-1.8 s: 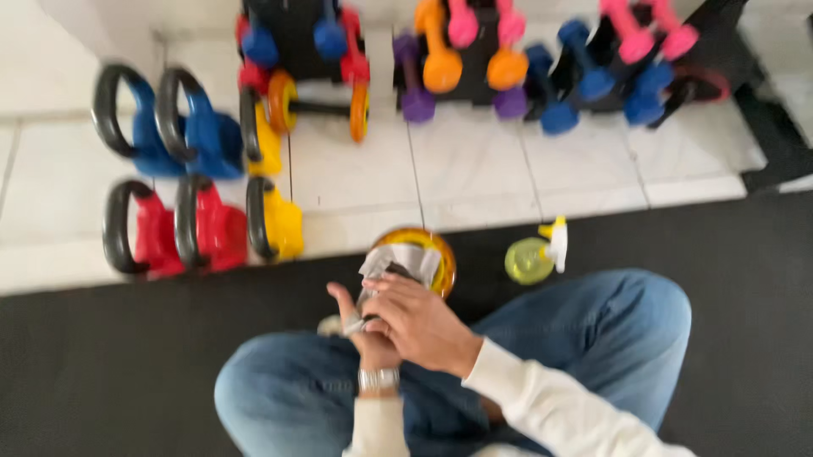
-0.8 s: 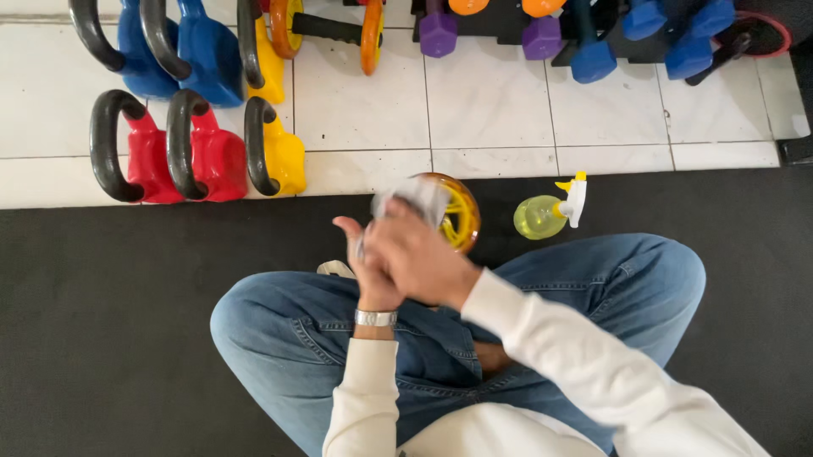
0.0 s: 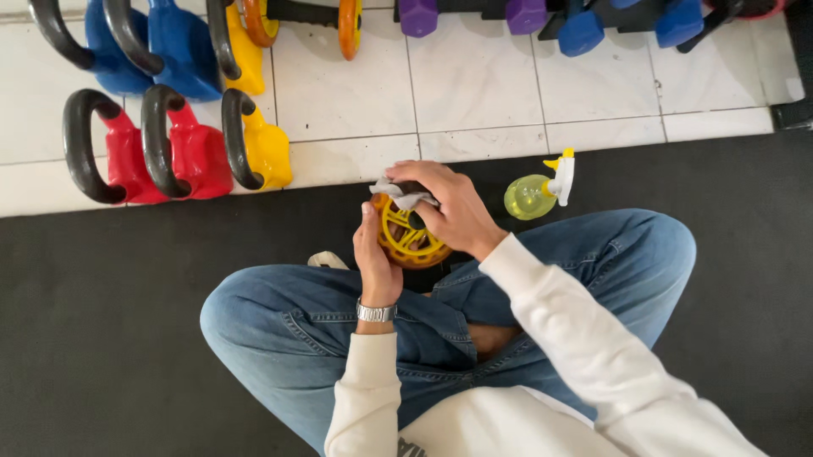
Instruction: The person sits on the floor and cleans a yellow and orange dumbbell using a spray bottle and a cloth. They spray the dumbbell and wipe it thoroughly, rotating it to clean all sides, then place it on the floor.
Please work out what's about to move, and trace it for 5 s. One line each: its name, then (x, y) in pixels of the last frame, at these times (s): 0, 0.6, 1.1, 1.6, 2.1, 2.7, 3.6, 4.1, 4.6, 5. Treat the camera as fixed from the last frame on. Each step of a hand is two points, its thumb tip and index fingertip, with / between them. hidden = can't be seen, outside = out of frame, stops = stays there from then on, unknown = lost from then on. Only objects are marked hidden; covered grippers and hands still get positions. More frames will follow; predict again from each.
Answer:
yellow and orange wheel dumbbell with blue handle: (412, 228) (407, 214) (415, 217) (406, 226) (402, 226) (414, 226) (387, 179) (377, 194) (386, 203) (370, 212)
gray and black cloth: (406, 193) (409, 217) (413, 210) (424, 227) (419, 198) (391, 198) (394, 278) (392, 289) (396, 286) (436, 240)
left hand: (361, 204)/(397, 211) (351, 206)/(383, 213) (361, 206)/(387, 213) (370, 208)/(392, 221) (357, 209)/(380, 226) (361, 218)/(387, 220) (307, 242)/(353, 215) (340, 258)/(350, 215) (345, 273)/(322, 228) (329, 269)/(343, 219)
right hand: (411, 203)/(392, 186) (413, 257)/(377, 258) (421, 243)/(389, 244) (463, 273)/(423, 260) (453, 222)/(417, 223) (395, 224)/(358, 217) (382, 305)/(383, 270) (424, 297)/(376, 287) (399, 312)/(384, 286) (441, 268)/(432, 247)

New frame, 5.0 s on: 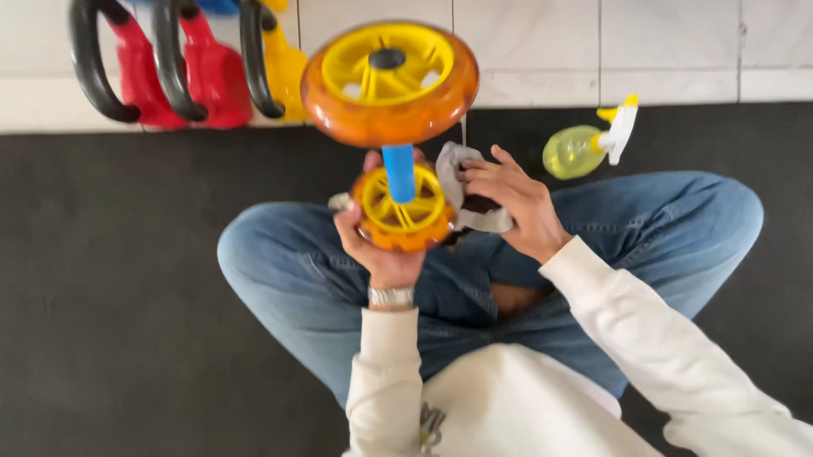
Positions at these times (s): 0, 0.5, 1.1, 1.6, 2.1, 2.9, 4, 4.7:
yellow and orange wheel dumbbell with blue handle: (398, 152) (462, 144) (403, 165) (383, 168) (384, 192) (435, 122) (395, 143) (451, 180)
gray and black cloth: (470, 188) (483, 159) (452, 184) (451, 215) (430, 162) (454, 217) (520, 232) (501, 145)
left hand: (351, 210)/(368, 159) (397, 180)/(374, 141) (388, 187)/(399, 195) (407, 177)/(414, 168) (411, 169)/(387, 134) (413, 182)/(405, 167) (416, 196)/(417, 180) (438, 216)/(458, 213)
right hand: (472, 218)/(464, 195) (474, 153)/(448, 147) (439, 184)/(430, 152) (478, 215)/(434, 211) (406, 215)/(397, 175) (468, 224)/(448, 193) (551, 236)/(560, 222) (468, 160)/(471, 134)

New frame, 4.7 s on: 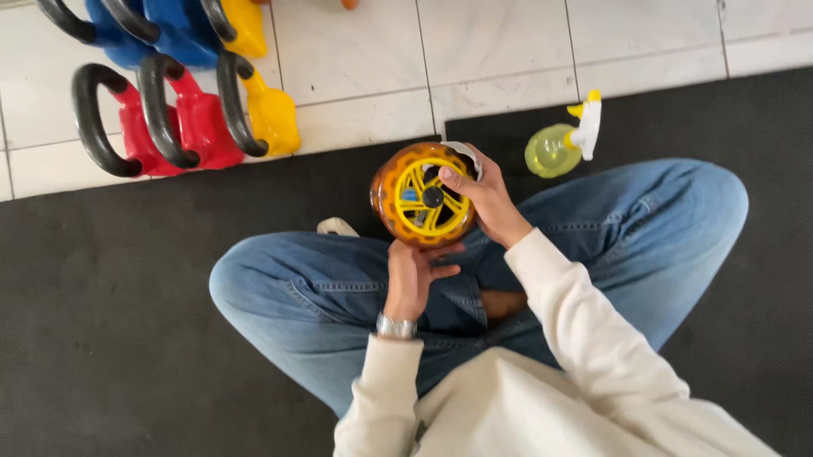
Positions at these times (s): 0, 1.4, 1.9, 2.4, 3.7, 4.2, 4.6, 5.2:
yellow and orange wheel dumbbell with blue handle: (426, 196) (410, 191) (407, 189) (404, 187) (403, 197) (394, 192) (376, 194) (411, 191)
gray and black cloth: (466, 157) (402, 133) (433, 126) (466, 150) (409, 156) (385, 176) (357, 167) (335, 175)
left hand: (419, 231)/(440, 226) (373, 196)/(399, 177) (349, 204)/(384, 178) (339, 204)/(382, 181) (348, 199)/(376, 175) (351, 201)/(371, 174) (335, 210)/(351, 183) (358, 211)/(376, 185)
right hand: (434, 176)/(439, 150) (400, 168)/(370, 126) (437, 150)/(422, 112) (479, 150)/(460, 144) (410, 169)/(397, 152) (386, 209)/(371, 179) (369, 204)/(354, 179) (357, 198)/(338, 196)

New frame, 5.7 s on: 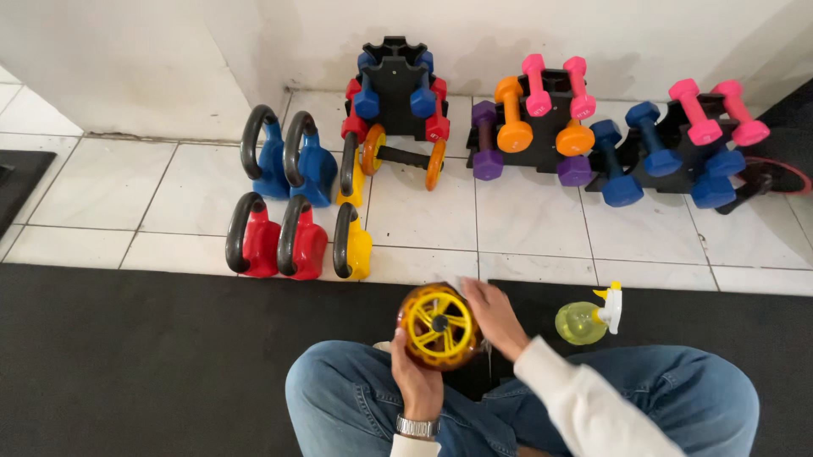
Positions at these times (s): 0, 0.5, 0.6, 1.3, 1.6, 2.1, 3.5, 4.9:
yellow and orange wheel dumbbell with blue handle: (438, 326) (436, 329) (438, 332) (434, 328) (444, 331) (442, 330) (450, 339) (450, 347)
gray and black cloth: (462, 289) (477, 310) (474, 307) (466, 376) (486, 300) (483, 334) (498, 330) (464, 299)
left hand: (402, 338)/(413, 323) (443, 383)/(429, 364) (422, 352)/(393, 324) (422, 300)/(418, 297) (431, 301)/(424, 298) (425, 305)/(422, 302) (405, 300)/(439, 306) (404, 316)/(426, 322)
right hand: (462, 286)/(454, 304) (464, 323)/(468, 327) (461, 324)/(463, 316) (477, 332)/(455, 323) (485, 311)/(458, 307) (486, 317)/(464, 314) (526, 325)/(511, 331) (430, 315)/(415, 302)

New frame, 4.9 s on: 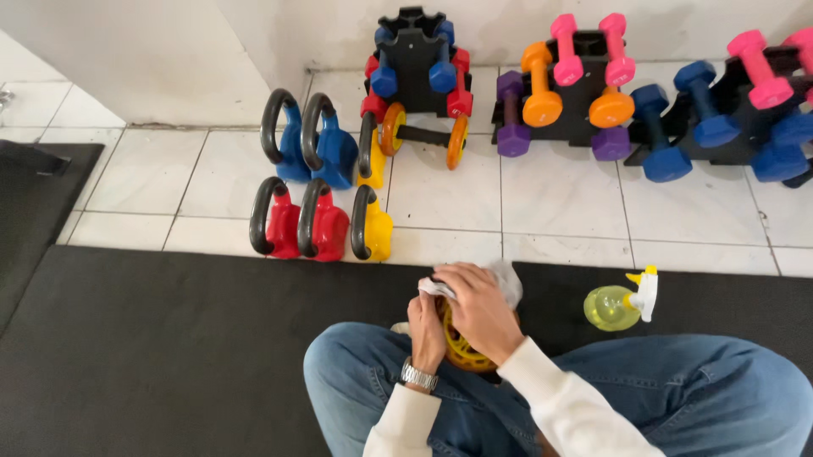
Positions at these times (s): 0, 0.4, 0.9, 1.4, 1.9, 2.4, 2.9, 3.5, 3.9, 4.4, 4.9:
yellow and orange wheel dumbbell with blue handle: (470, 330) (453, 314) (475, 302) (492, 288) (477, 293) (467, 289) (478, 295) (464, 293) stops
gray and black cloth: (483, 283) (486, 295) (492, 352) (480, 299) (518, 256) (501, 328) (534, 338) (578, 351) (543, 449) outside (615, 380)
yellow spray bottle with white trigger: (619, 305) (619, 305) (619, 305) (619, 305) (619, 305) (619, 305) (621, 306) (548, 329) (527, 423) outside (599, 347)
left hand: (424, 298)/(448, 304) (401, 279)/(422, 276) (430, 277)/(447, 266) (456, 326)/(455, 301) (455, 296)/(440, 274) (402, 278)/(436, 267) (423, 286)/(427, 275) (426, 221)/(436, 221) (457, 266)/(464, 267) (433, 249)/(444, 254) (427, 241)/(433, 242)
right hand: (448, 298)/(433, 285) (497, 312)/(484, 295) (470, 350)/(484, 308) (468, 275)/(466, 290) (505, 265)/(510, 264) (506, 344)/(496, 329) (636, 341)/(629, 251) (535, 316)/(513, 287) (522, 382)/(519, 377) (518, 412)/(517, 439) (607, 310)/(601, 309)

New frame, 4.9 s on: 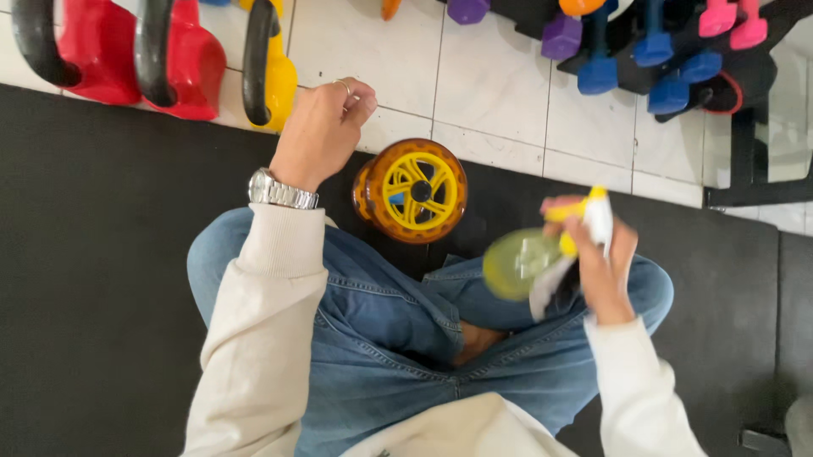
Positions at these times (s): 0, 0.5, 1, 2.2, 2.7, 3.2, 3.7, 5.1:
yellow and orange wheel dumbbell with blue handle: (412, 192) (414, 188) (430, 187) (416, 197) (434, 197) (439, 194) (425, 208) (409, 219)
gray and black cloth: (556, 287) (537, 242) (530, 196) (429, 147) (449, 112) (452, 111) (392, 173) (422, 168)
yellow spray bottle with white trigger: (540, 254) (521, 211) hidden (544, 221) stops
left hand: (368, 108)/(373, 111) (392, 122)/(394, 137) (440, 140)/(434, 167) (364, 165)/(405, 155) (342, 167)/(421, 157) (346, 168)/(424, 155) (344, 171)/(402, 166) (420, 162)/(403, 156)
right hand: (569, 220)/(554, 217) (528, 219)/(554, 189) (561, 181)/(577, 200) (412, 175)/(410, 159) (415, 135)/(411, 141) (437, 141)/(437, 148) (405, 163)/(390, 163) (427, 166)/(421, 170)

